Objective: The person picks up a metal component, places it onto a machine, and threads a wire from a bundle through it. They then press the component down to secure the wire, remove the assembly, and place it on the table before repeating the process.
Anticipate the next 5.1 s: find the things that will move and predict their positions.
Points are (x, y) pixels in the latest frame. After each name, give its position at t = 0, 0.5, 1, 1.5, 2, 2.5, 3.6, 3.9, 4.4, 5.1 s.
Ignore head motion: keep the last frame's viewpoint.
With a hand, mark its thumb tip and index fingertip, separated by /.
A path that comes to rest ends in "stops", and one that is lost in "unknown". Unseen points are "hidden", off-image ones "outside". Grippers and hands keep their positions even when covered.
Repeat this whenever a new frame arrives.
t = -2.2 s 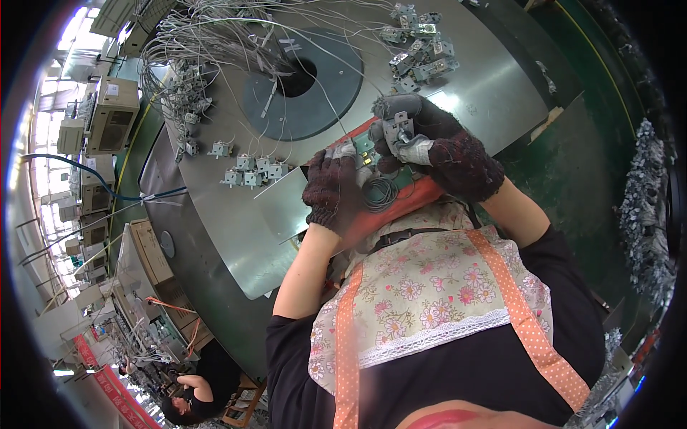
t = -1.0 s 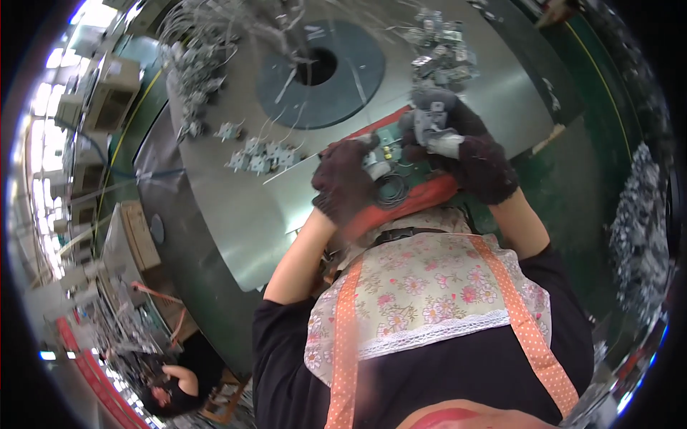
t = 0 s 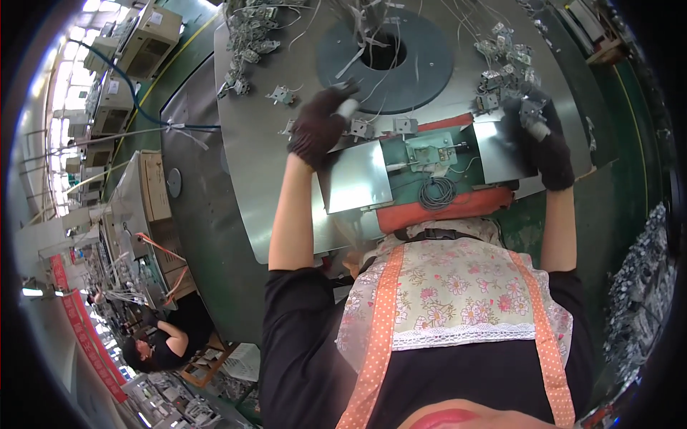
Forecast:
metal thermostat component with white label: (531, 112) (538, 92) (531, 93) (529, 86) (517, 91) (506, 100) stops
metal thermostat component with wire: hidden hidden (312, 115) (293, 142) (287, 145) (305, 159) (362, 125) (371, 123) stops
left hand: (357, 108)/(359, 93) (345, 129)/(340, 111) (303, 108)/(306, 95) (288, 122)/(296, 112) (278, 127)/(295, 116) (289, 135)/(300, 125) (353, 95)/(355, 89) (341, 116)/(344, 102) (338, 137)/(338, 120) (313, 116)/(329, 110)
right hand: (537, 127)/(522, 88) (535, 96)/(526, 72) (531, 98)/(530, 72) (524, 91)/(516, 71) (524, 96)/(523, 74) (525, 91)/(510, 71) (537, 121)/(529, 107) (528, 130)/(523, 119) (530, 137)/(524, 126) (534, 166)/(534, 144)

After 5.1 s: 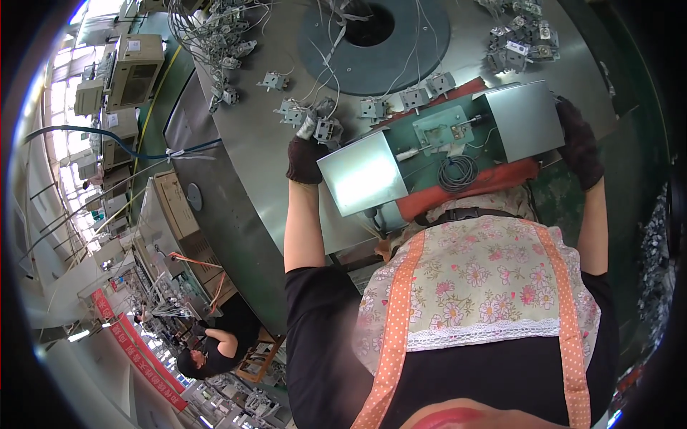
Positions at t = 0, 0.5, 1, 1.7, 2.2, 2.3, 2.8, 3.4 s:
metal thermostat component with wire: (327, 131) (285, 141) (397, 142) (415, 146) (422, 146) (424, 145) (437, 153) (426, 148)
left hand: (306, 115)/(322, 103) (261, 123)/(275, 116) (371, 128)/(389, 114) (405, 128)/(419, 117) (399, 124)/(424, 113) (399, 123)/(424, 114) (405, 131)/(443, 120) (460, 164)/(457, 130)
right hand: (554, 126)/(551, 101) (547, 124)/(550, 101) (588, 120)/(583, 94) (482, 152)/(457, 134) (455, 137)/(418, 100) (465, 142)/(422, 103) (467, 135)/(438, 112) (464, 148)/(434, 111)

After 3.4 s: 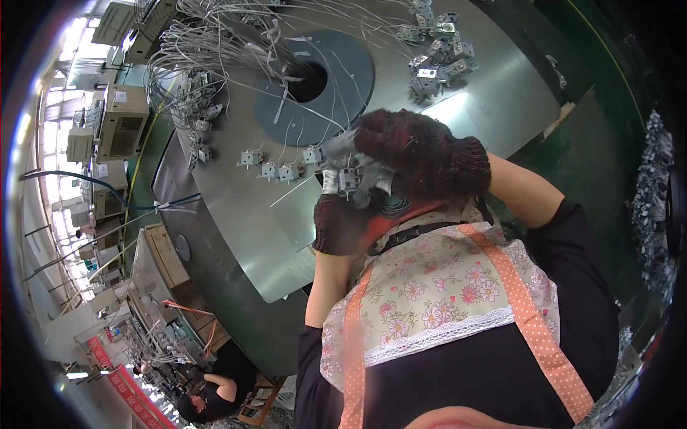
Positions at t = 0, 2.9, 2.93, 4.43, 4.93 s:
metal thermostat component with wire: (349, 180) (394, 160) (389, 146) (378, 165) (372, 164)
left hand: (388, 189)/(382, 160) (381, 157)/(382, 150) (377, 149)/(383, 145) (312, 157)/(289, 137) (328, 166)/(312, 147)
right hand: (378, 173)/(340, 149) (472, 95)/(447, 82) (453, 114)/(429, 100) (398, 165)/(373, 155) (388, 168)/(372, 157)

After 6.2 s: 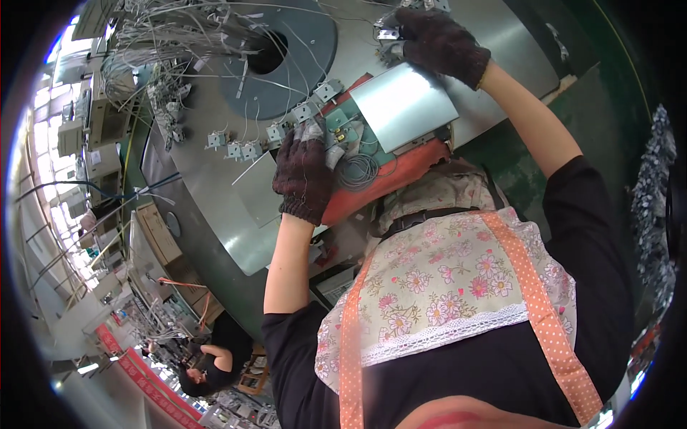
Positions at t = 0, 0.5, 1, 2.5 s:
metal thermostat component with white label: (391, 41) (425, 57) (393, 89) (374, 114)
left hand: (339, 149)/(320, 120) (336, 149)/(318, 120) (338, 145)/(326, 123) (259, 145)/(258, 138)
right hand: (402, 48)/(392, 26) (426, 43)/(406, 30) (398, 123)/(369, 73) (375, 143)/(356, 107)

